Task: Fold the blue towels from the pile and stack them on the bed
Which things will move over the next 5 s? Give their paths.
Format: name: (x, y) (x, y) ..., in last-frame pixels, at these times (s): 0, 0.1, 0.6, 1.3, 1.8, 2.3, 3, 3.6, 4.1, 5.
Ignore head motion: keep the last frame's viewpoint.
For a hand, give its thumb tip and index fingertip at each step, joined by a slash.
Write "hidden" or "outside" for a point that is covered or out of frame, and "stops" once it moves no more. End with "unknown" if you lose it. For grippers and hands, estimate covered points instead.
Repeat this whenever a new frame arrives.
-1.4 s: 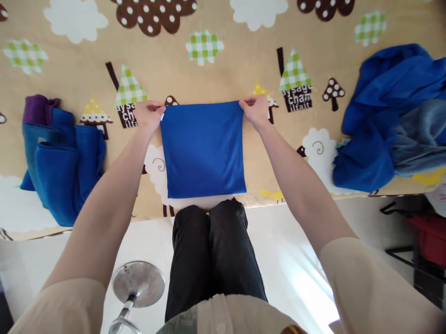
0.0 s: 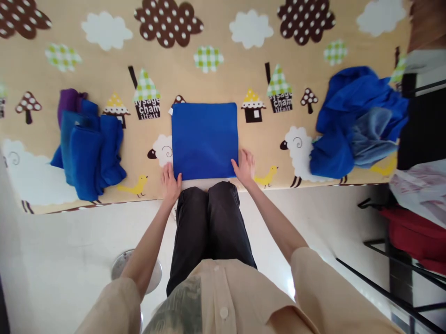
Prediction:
left hand: (180, 173)/(172, 162) (179, 178)/(172, 170) (177, 175)/(173, 177) (177, 180)/(177, 180) (180, 187)/(181, 181) (179, 182)/(185, 178) (176, 175)/(179, 173) (175, 170)/(176, 171) (176, 172)/(176, 172) (180, 170)/(177, 173)
right hand: (232, 159)/(238, 150) (234, 167)/(240, 163) (234, 168)/(238, 170) (236, 171)/(240, 171) (238, 181)/(235, 174) (237, 177)/(231, 171) (235, 170)/(236, 168) (235, 163)/(238, 164) (235, 163)/(238, 165) (237, 164)/(239, 169)

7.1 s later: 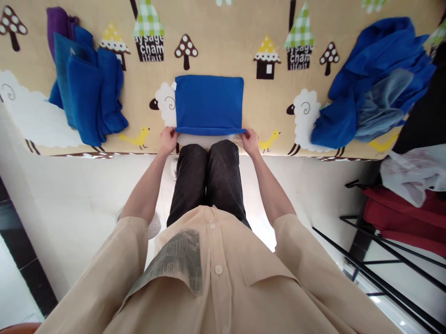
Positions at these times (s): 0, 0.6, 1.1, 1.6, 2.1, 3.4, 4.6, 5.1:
small blue towel with white tag: (209, 106) (209, 106) (209, 105) (209, 103) (208, 115) (208, 114) (208, 119) (207, 125)
left hand: (178, 131)/(179, 133) (176, 124)/(176, 131) (184, 137)/(186, 129) (182, 126)/(190, 117) (180, 137)/(188, 131) (184, 133)/(182, 121) (180, 123)/(176, 126) (178, 122)/(174, 123)
right hand: (239, 130)/(240, 135) (240, 123)/(241, 133) (237, 134)/(234, 126) (231, 126)/(228, 115) (237, 137)/(229, 130) (234, 130)/(234, 122) (233, 120)/(236, 123) (234, 119)/(239, 119)

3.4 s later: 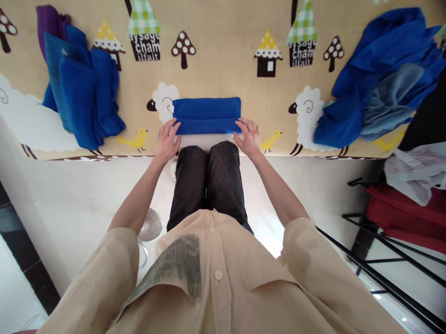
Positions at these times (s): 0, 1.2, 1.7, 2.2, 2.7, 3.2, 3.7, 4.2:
small blue towel with white tag: (207, 116) (207, 121) (206, 126) (202, 130) (178, 118) (109, 122) (111, 123) (107, 101)
left hand: (182, 136)/(181, 123) (179, 125)/(175, 129) (176, 124)/(172, 125) (182, 130)/(176, 135) (152, 107)/(155, 103) (76, 125)/(76, 107) (77, 123)/(78, 107) (43, 135)/outside
right hand: (235, 132)/(234, 123) (233, 122)/(237, 124) (234, 120)/(239, 119) (228, 132)/(220, 119) (203, 137)/(201, 130) (134, 139)/(131, 137) (138, 138)/(135, 139) (137, 130)/(149, 92)

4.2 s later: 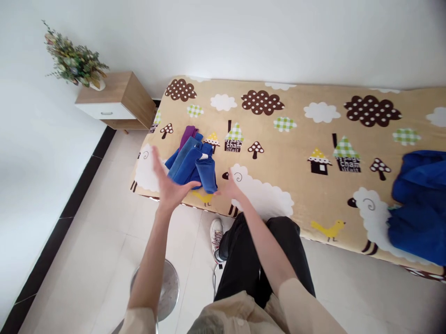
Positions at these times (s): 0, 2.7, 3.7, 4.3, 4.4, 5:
long blue towel with green trim: hidden (428, 215) (298, 277) (283, 279) (281, 280) (269, 282)
crumpled blue towel with green trim: hidden hidden (380, 213) (380, 213) (384, 211) outside
left hand: (195, 184)/(162, 156) (255, 245)/(255, 226) (282, 271)/(267, 240) unknown
right hand: (222, 188)/(236, 166) (387, 214)/(387, 212) outside/(295, 314) (387, 220)/(371, 215) (389, 215)/(380, 211) (353, 238)/(342, 231)

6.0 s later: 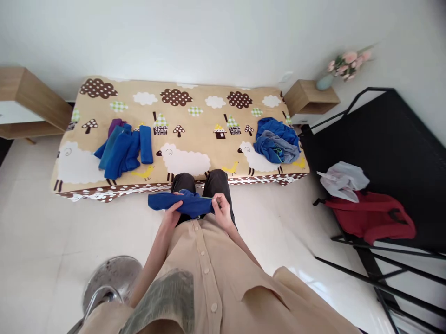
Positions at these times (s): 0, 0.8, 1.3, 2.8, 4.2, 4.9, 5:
long blue towel with green trim: (184, 203) (235, 189) (232, 174) (213, 141) (202, 149) stops
left hand: (182, 202)/(178, 197) (198, 195)/(195, 194) (162, 159)/(161, 162) (153, 105)/(153, 108) (160, 168)/(161, 169) (186, 158)/(186, 151) (189, 159)/(189, 152)
right hand: (212, 199)/(212, 200) (303, 168)/(299, 169) (334, 155)/(328, 157) unknown

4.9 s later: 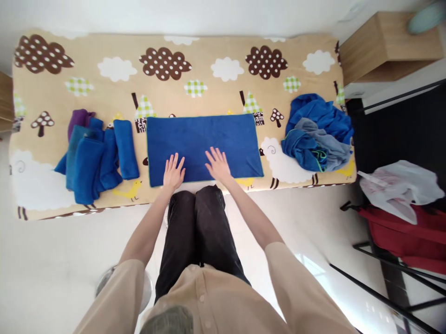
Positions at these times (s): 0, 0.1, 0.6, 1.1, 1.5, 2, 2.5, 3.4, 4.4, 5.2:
left hand: (183, 170)/(183, 158) (187, 170)/(187, 158) (186, 172)/(187, 157) (186, 172)/(187, 159) (186, 171)/(188, 160) (161, 174)/(155, 164) (208, 164)/(212, 154) (178, 152)/(175, 142) (184, 172)/(185, 158) (185, 172)/(186, 159)
right hand: (209, 164)/(208, 152) (202, 166)/(200, 155) (215, 165)/(214, 155) (231, 164)/(237, 155) (223, 168)/(229, 160) (222, 169)/(229, 160) (222, 170)/(228, 160) (221, 169)/(228, 160) (211, 141)/(209, 132) (244, 141)/(248, 132)

